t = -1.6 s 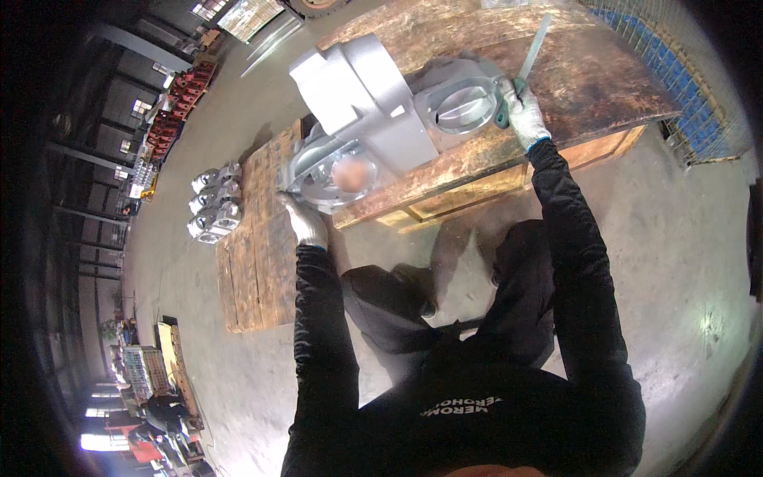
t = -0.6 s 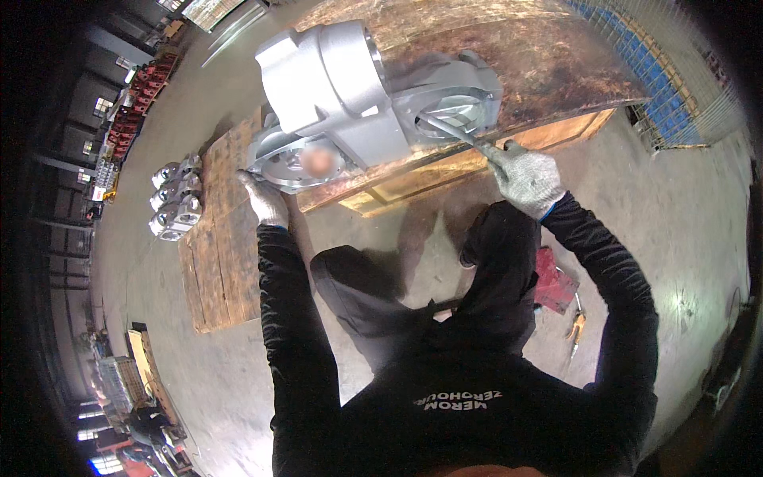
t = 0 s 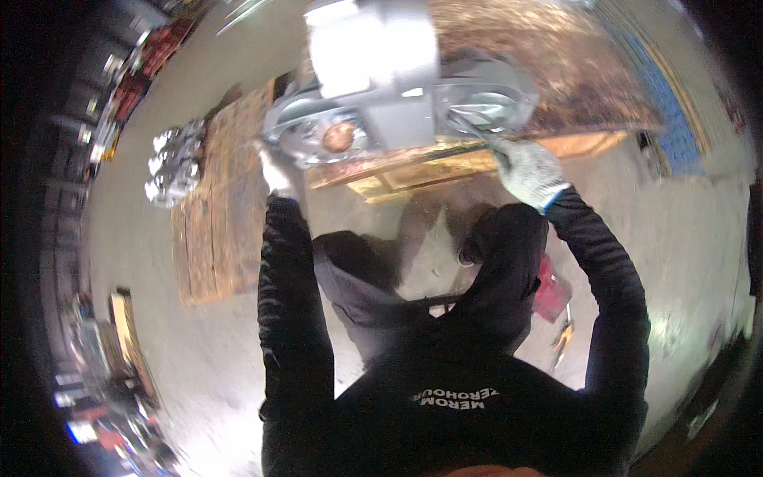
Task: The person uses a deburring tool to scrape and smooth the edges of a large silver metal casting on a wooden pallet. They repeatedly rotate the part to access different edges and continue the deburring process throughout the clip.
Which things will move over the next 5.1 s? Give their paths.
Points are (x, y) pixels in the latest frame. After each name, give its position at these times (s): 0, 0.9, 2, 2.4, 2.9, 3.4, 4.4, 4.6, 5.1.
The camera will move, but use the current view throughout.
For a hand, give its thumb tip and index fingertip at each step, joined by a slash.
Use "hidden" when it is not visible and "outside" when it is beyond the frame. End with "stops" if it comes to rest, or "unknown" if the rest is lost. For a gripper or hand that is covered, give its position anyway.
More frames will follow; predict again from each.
large silver metal casting: (393, 105) (409, 102) (401, 104) (405, 103) (408, 113) (389, 69) (418, 63) (399, 82) (409, 89)
deburring file with green handle: (486, 138) (572, 168) (553, 96) (567, 101) (587, 111) (523, 25) (517, 18) (505, 35) (517, 35)
left hand: (250, 140)/(276, 122) (270, 143)/(289, 139) (271, 158)/(291, 149) (268, 157)/(292, 156) (260, 160)/(288, 165) (262, 92)/(278, 113) (289, 76)/(297, 95) (275, 83)/(285, 102) (294, 83)/(275, 80)
right hand: (503, 155)/(497, 146) (566, 194)/(571, 169) (531, 95)/(526, 102) (540, 102)/(540, 108) (558, 112)/(555, 119) (508, 34)/(522, 45) (503, 28)/(519, 34) (504, 45)/(515, 57) (510, 47)/(521, 55)

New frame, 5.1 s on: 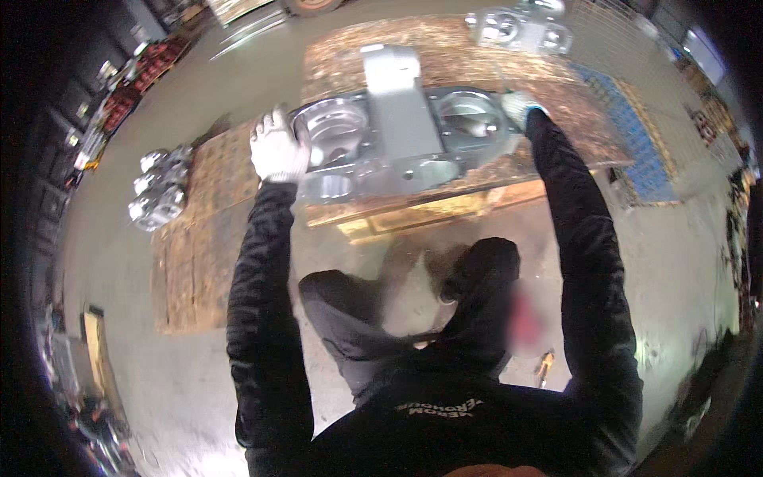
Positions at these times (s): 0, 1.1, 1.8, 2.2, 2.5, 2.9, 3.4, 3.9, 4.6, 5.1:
deburring file with green handle: (505, 86) (526, 129) (521, 120) (529, 136) (518, 115) (523, 121) (516, 107) (527, 104) (507, 93) (485, 85)
left hand: (306, 120)/(286, 114) (332, 158)/(328, 161) (334, 153)/(331, 159) (331, 155)/(327, 159) (336, 153)/(333, 160) (339, 155)/(337, 152) (344, 151)/(340, 154) (345, 148)/(341, 153) (351, 144)/(348, 150) (352, 147)/(345, 155)
right hand: (499, 97)/(507, 104) (544, 151)/(538, 134) (537, 139)/(531, 126) (544, 156)/(538, 140) (537, 136)/(532, 122) (537, 137)/(532, 123) (524, 117)/(520, 110) (530, 116)/(522, 107) (510, 107)/(518, 120) (487, 100)/(490, 107)

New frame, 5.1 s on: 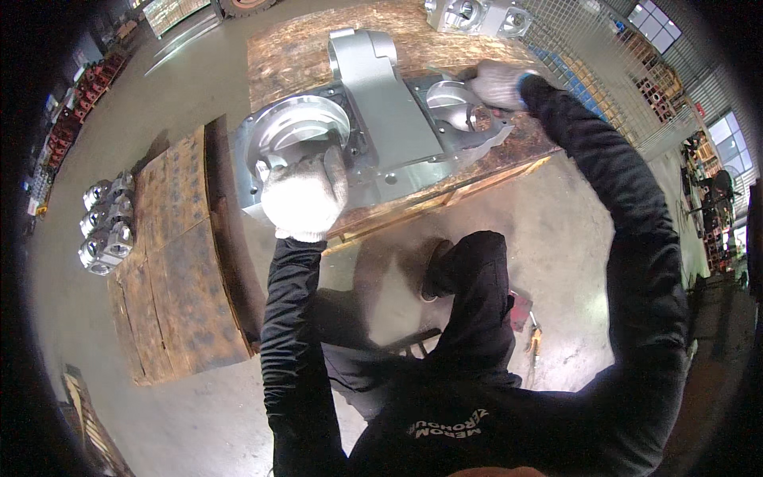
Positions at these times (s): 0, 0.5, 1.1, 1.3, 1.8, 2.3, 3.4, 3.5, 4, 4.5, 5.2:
deburring file with green handle: (465, 74) (436, 81) (503, 118) (502, 113) (501, 111) (490, 96) (495, 112) (471, 121) (364, 89) (410, 83) (422, 58)
left hand: (328, 155)/(319, 166) (331, 150)/(323, 168) (326, 154)/(317, 165) (327, 152)/(316, 165) (320, 154)/(308, 170) (313, 158)/(304, 177) (333, 106)/(322, 96) (379, 72)/(389, 75) (437, 94)/(432, 88) (453, 115)/(456, 112) (411, 114)/(423, 115)
right hand: (469, 91)/(469, 98) (448, 96)/(450, 109) (516, 125)/(505, 120) (515, 128)/(516, 126) (515, 128)/(513, 122) (501, 126)/(496, 113) (509, 132)/(494, 135) (502, 141)/(477, 141) (512, 88)/(509, 84) (494, 87)/(494, 86) (483, 92)/(492, 90)

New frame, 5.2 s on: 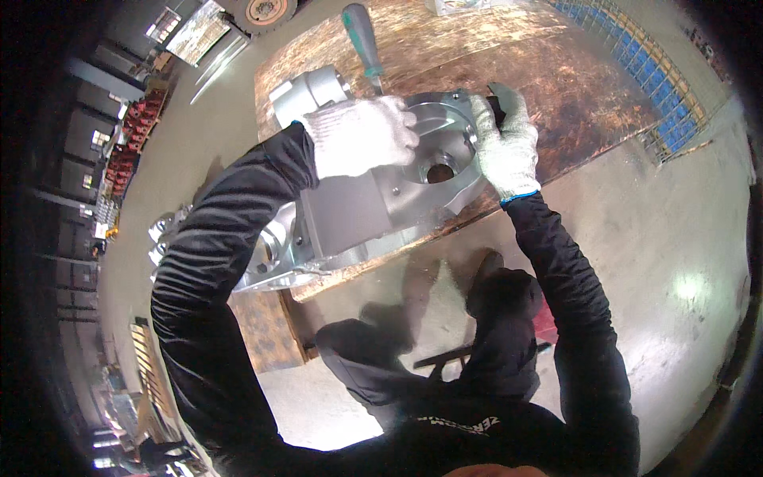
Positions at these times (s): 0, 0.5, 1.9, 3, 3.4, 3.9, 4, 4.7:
large silver metal casting: (348, 191) (355, 190) (345, 199) (351, 189) (332, 202) (312, 216) (312, 216) (318, 204)
deburring file with green handle: (377, 83) (414, 80) (536, 112) (486, 74) (439, 75) (382, 280) (361, 281) (331, 147)
left hand: (380, 158)/(397, 155) (419, 144)/(451, 146) (290, 160)/(269, 139) (278, 205)/(274, 206) (275, 208)/(261, 199) (306, 249)/(315, 232) (285, 245)/(295, 227) (296, 238)/(294, 237)
right hand: (473, 102)/(492, 92) (469, 98)/(490, 90) (457, 106)/(473, 102) (478, 131)/(464, 114) (449, 88)/(463, 78) (406, 301)/(401, 273) (405, 313)/(395, 282) (330, 163)/(339, 146)

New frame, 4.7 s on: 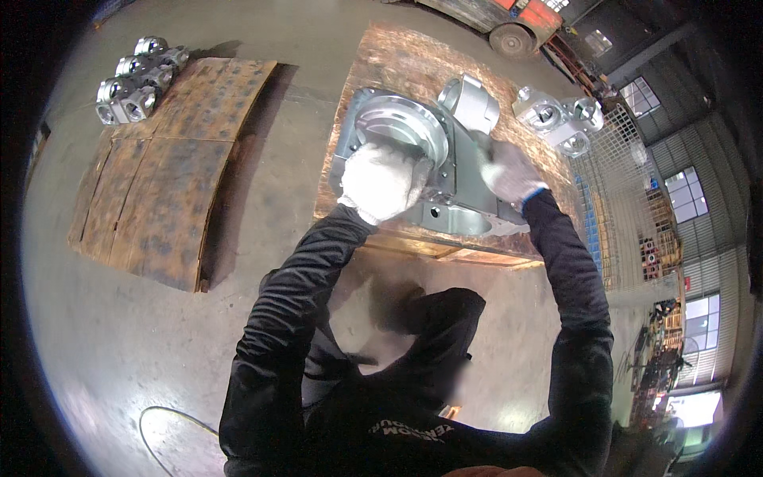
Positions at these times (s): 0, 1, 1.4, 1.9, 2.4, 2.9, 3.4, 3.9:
deburring file with green handle: (479, 143) (452, 126) (449, 123) (449, 123) (434, 127) (413, 109) (403, 101) (391, 106)
right hand: (477, 151)/(475, 146) (466, 147)/(465, 137) (463, 144)/(459, 134) (459, 142)/(447, 126) (443, 147)/(438, 130) (428, 141)/(423, 129) (421, 127)/(410, 112) (419, 121)/(407, 109)

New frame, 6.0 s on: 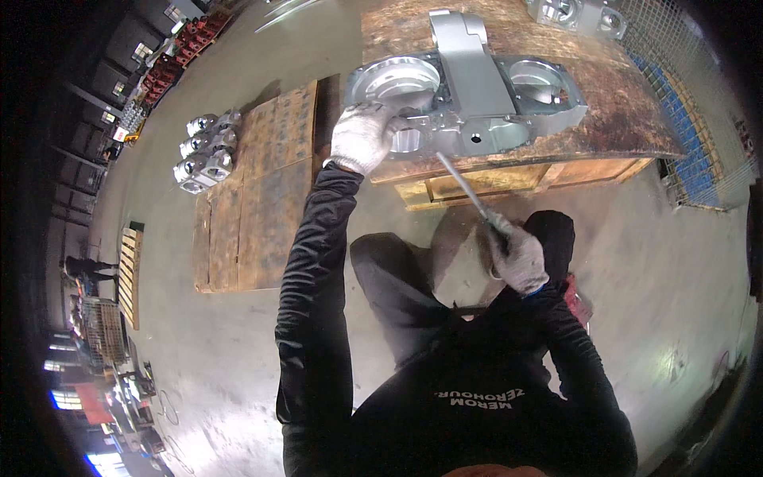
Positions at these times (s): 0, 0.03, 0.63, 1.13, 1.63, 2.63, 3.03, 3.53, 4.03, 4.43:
large silver metal casting: (471, 95) (470, 95) (471, 94) (465, 99) (462, 94) (467, 88) (457, 94) (447, 96) (467, 122) (457, 111)
deburring file with green handle: (482, 210) (487, 210) (501, 167) (505, 170) (496, 175) (472, 140) (454, 124) (445, 99) (475, 107) (500, 116)
left hand: (388, 124)/(392, 115) (388, 124)/(392, 115) (386, 102)/(387, 97) (388, 93)/(386, 87) (383, 86)/(370, 63) (388, 67)/(368, 68) (385, 61)/(366, 62) (388, 65)/(363, 58) (413, 55)/(401, 60) (356, 166)/(297, 131)
right hand: (494, 235)/(491, 217) (498, 233)/(495, 214) (517, 193)/(511, 172) (523, 201)/(516, 184) (508, 206)/(509, 207) (462, 133)/(455, 132) (451, 143)/(443, 137) (437, 99)/(431, 106) (502, 126)/(495, 112) (511, 137)/(499, 120)

